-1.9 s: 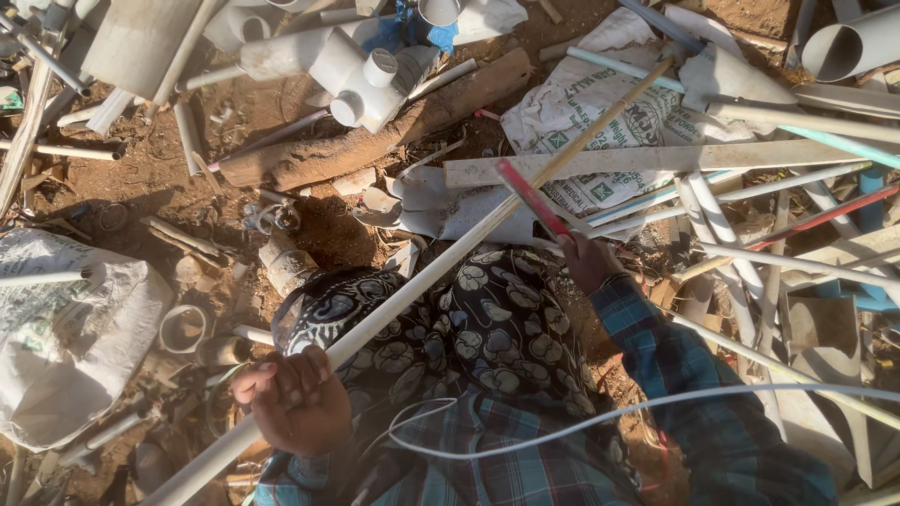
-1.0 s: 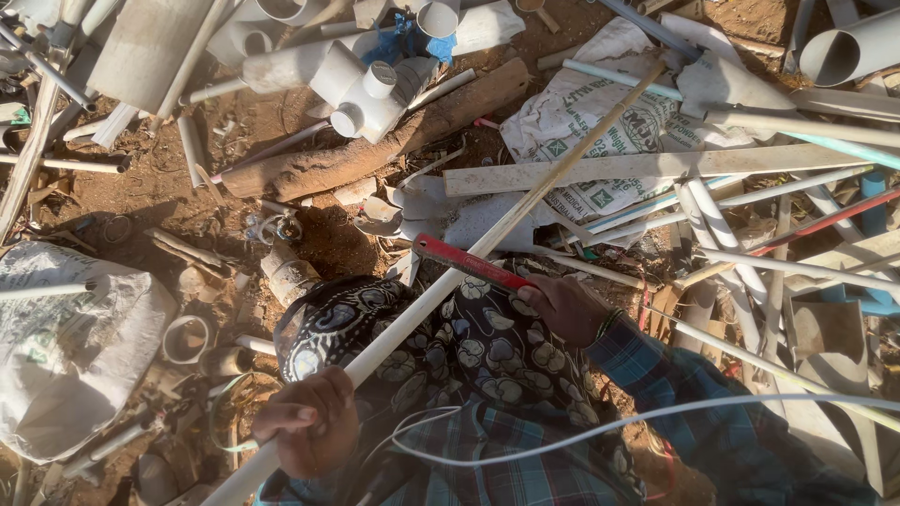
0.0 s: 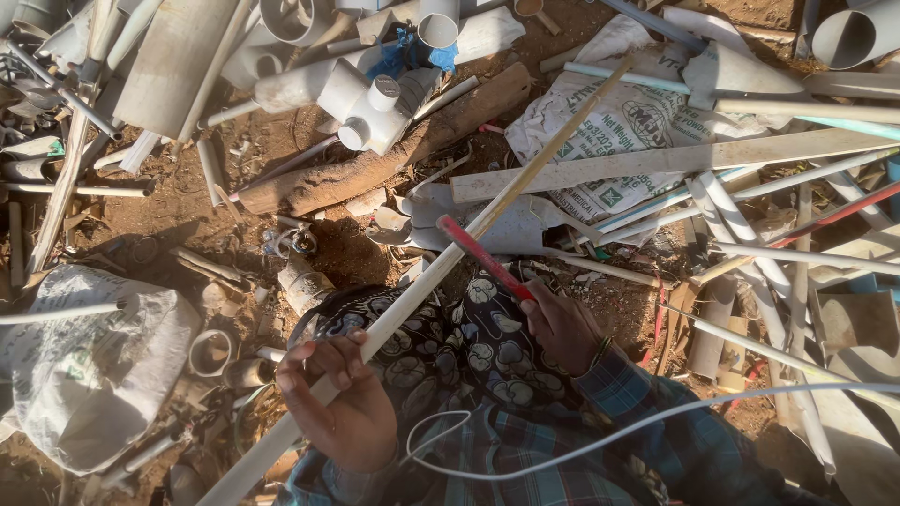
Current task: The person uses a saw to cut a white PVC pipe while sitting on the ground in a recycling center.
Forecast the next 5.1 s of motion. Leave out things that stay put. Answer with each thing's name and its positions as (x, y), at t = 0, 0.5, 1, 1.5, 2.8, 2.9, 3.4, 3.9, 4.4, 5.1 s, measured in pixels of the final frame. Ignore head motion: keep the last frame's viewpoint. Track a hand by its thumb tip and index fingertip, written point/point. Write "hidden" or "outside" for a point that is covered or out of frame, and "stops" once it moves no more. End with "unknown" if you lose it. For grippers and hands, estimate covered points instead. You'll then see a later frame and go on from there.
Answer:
long white PVC pipe: (398, 312) (392, 320) (393, 323) (395, 326) (383, 334) stops
red saw blade: (489, 261) (475, 270) (497, 250) (524, 235) (510, 257) (482, 282) (537, 214) (460, 288) (532, 228) (529, 233)
left hand: (282, 384)/(311, 351) (282, 384)/(309, 363) (286, 380)/(315, 367) (289, 394)/(321, 370) (261, 411)/(297, 391) (269, 410)/(303, 386) (280, 400)/(308, 381) (288, 396)/(315, 383) (270, 405)/(297, 387) (279, 406)/(310, 387)
right hand: (524, 302)/(527, 287) (521, 311)/(522, 303) (529, 281)/(532, 283) (557, 266)/(553, 270) (546, 287)/(547, 281) (535, 292)/(536, 294) (546, 248)/(551, 255) (504, 316)/(510, 320) (553, 255)/(557, 261) (551, 259)/(556, 266)

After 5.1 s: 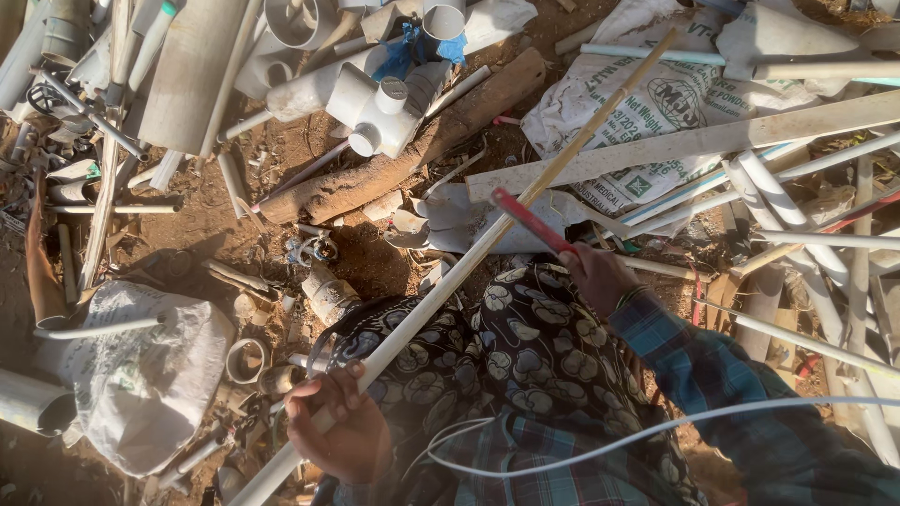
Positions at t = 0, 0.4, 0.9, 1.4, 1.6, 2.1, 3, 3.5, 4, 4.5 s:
long white PVC pipe: (392, 343) (390, 344) (366, 338) (377, 339) (381, 342) (399, 343) (404, 331) (316, 374) (307, 335) (339, 304)
red saw blade: (537, 226) (559, 211) (473, 273) (475, 269) (501, 252) (484, 304) (480, 332) (539, 214) (471, 221) (534, 198)
left hand: (291, 411)/(319, 393) (317, 384)/(319, 365) (337, 370)/(305, 347) (356, 374)/(340, 353) (373, 375)/(352, 359) (394, 378)/(385, 375) (404, 364)/(394, 358) (353, 330)/(352, 320) (360, 269)/(364, 261) (376, 261)/(375, 251)
right hand: (561, 251)/(568, 258) (575, 239)/(585, 252) (511, 310)/(516, 306) (509, 305)/(513, 300) (534, 288)/(536, 284) (525, 319)/(529, 311) (530, 354)/(532, 350) (561, 243)/(574, 261) (480, 250)/(497, 245) (558, 217)/(569, 212)

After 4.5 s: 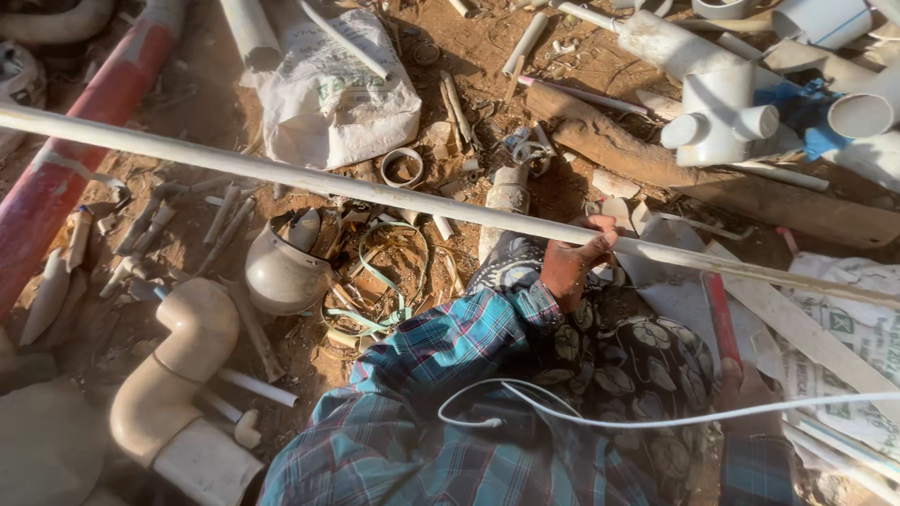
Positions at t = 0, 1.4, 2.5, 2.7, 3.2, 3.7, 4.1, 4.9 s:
long white PVC pipe: (537, 228) (578, 247) (581, 259) (578, 259) (581, 266) (577, 269) (578, 261) (570, 284)
red saw blade: (723, 323) (740, 285) (788, 289) (701, 276) (777, 276) (856, 296) (847, 284) (796, 281)
left hand: (608, 237)/(608, 227) (596, 246)/(594, 240) (604, 274)/(591, 263) (606, 276)/(594, 266) (609, 277)/(601, 265) (612, 282)/(605, 273) (611, 281)/(608, 270) (599, 270)/(597, 235)
right hand: (728, 358)/(731, 362) (729, 326)/(728, 336) (776, 319)/(768, 336) (699, 323)/(721, 327) (765, 313)/(756, 328) (827, 309)/(815, 331) (825, 306)/(821, 326) (765, 334)/(749, 337)

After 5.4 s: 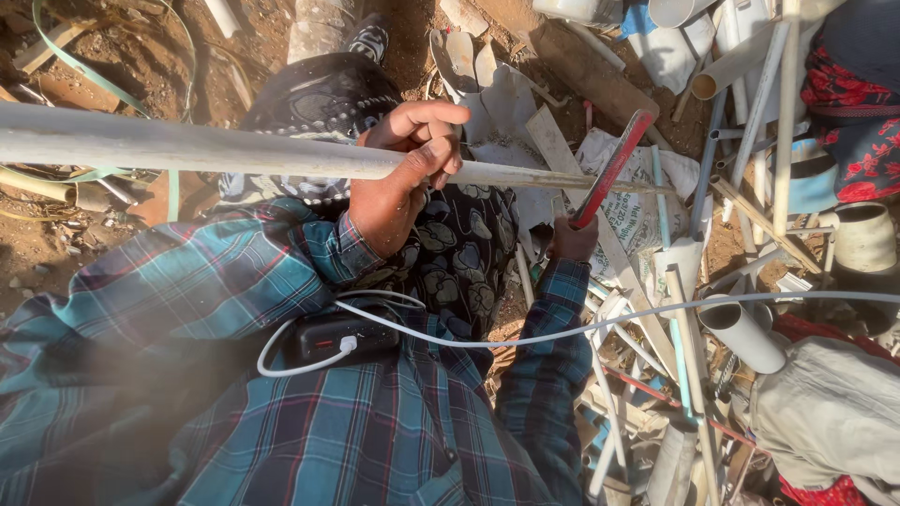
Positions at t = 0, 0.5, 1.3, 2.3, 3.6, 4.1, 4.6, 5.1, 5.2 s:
long white PVC pipe: (408, 167) (397, 175) (396, 197) (402, 187) (405, 196) (406, 196) (416, 200) (431, 223) (433, 216)
red saw blade: (609, 174) (611, 168) (613, 169) (581, 187) (598, 187) (607, 201) (609, 230) (604, 229) (565, 242)
left hand: (444, 145)/(464, 121) (440, 148)/(457, 144) (427, 174)/(446, 171) (427, 161)/(447, 157) (432, 174)/(450, 170) (418, 171)/(445, 170) (433, 185)/(453, 193) (452, 226)/(469, 241) (451, 216)/(470, 230)
right hand: (557, 209)/(575, 210) (570, 213)/(585, 214) (588, 223)/(601, 222) (553, 240)/(552, 242) (582, 233)/(572, 242) (597, 240)/(613, 227) (590, 259)/(616, 243) (586, 269)/(613, 250) (547, 296)/(575, 269)

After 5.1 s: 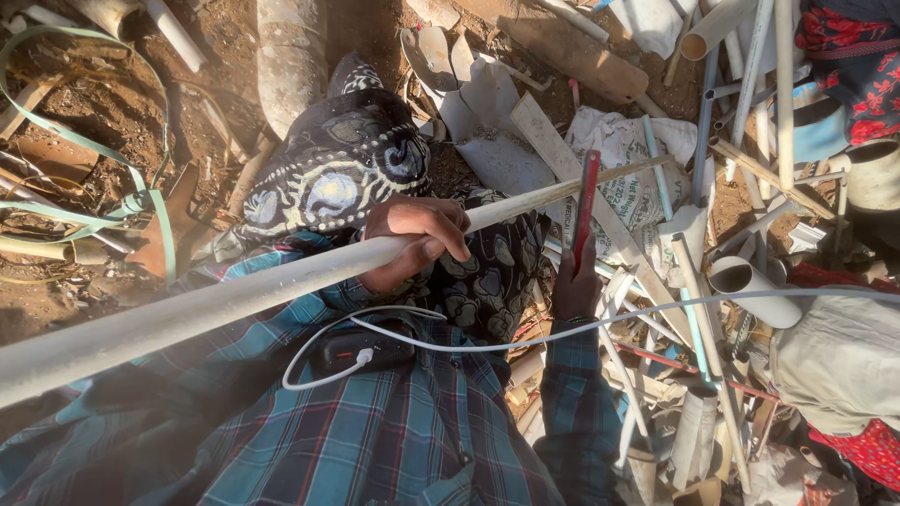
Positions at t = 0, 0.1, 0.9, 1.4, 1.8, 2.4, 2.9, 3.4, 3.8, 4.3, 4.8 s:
long white PVC pipe: (415, 239) (416, 231) (422, 237) (407, 202) (409, 200) (409, 205) (402, 202) (398, 207) (396, 199) stops
red saw blade: (584, 211) (546, 230) (567, 193) (526, 184) (521, 186) (571, 186) (590, 182) (580, 177) (578, 167) (546, 176) (514, 174)
left hand: (438, 241)/(456, 255) (435, 230)/(456, 242) (441, 225)/(462, 236) (412, 176)/(436, 182) (414, 178)/(438, 181) (415, 177)/(436, 181) (408, 179)/(431, 184) (399, 184)/(423, 188) (399, 178)/(424, 185) (399, 173)/(422, 178) (404, 157)/(423, 154)
right hand: (569, 253)/(593, 231) (532, 285)/(559, 256) (549, 242)/(578, 216) (521, 246)/(549, 218) (524, 242)/(553, 212) (557, 227)/(583, 205) (569, 217)/(596, 199) (561, 210)/(592, 190) (553, 213)/(581, 189) (532, 231)/(560, 203) (508, 236)/(534, 205)

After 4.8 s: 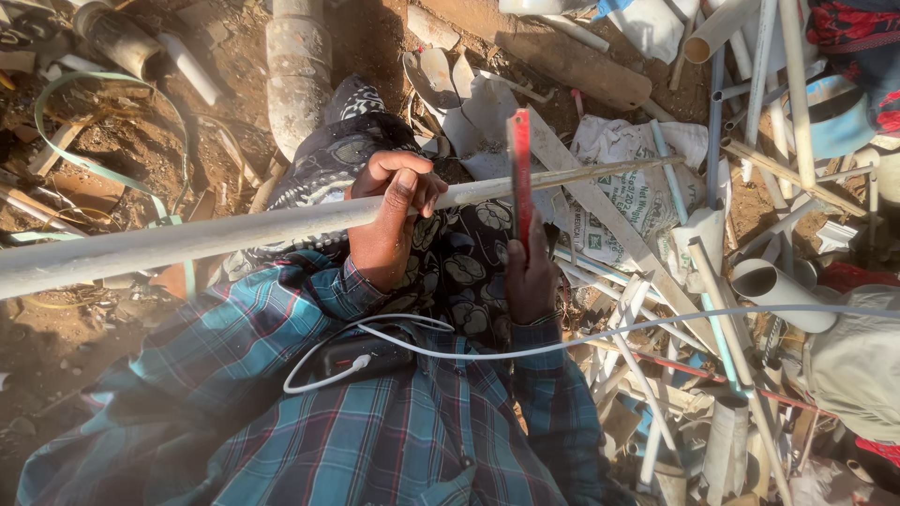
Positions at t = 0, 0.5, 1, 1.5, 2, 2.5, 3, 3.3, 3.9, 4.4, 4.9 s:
long white PVC pipe: (395, 207) (392, 197) (387, 197) (389, 199) (397, 202) (391, 206) (375, 194) (361, 187) (365, 191) (355, 152) (399, 173)
red saw blade: (522, 183) (521, 191) (497, 209) (496, 211) (596, 224) (716, 281) (531, 209) (572, 209) (471, 190) (650, 207) hidden
left hand: (403, 169)/(421, 166) (401, 165)/(419, 160) (395, 171)/(416, 170) (399, 173)/(416, 172) (403, 177)/(418, 175) (397, 177)/(412, 176) (379, 165)/(397, 160) (371, 164)/(387, 160) (357, 165)/(372, 164) (305, 144)/(322, 144) (399, 139)/(417, 132)
right hand: (517, 243)/(542, 213) (511, 252)/(535, 225) (507, 268)/(528, 234) (507, 268)/(526, 235) (567, 266)/(566, 266) (641, 308)/(637, 293) (528, 272)/(518, 271) (545, 246)/(533, 259) (496, 247)/(495, 240) (608, 244)/(625, 242) (670, 349)/(676, 329)

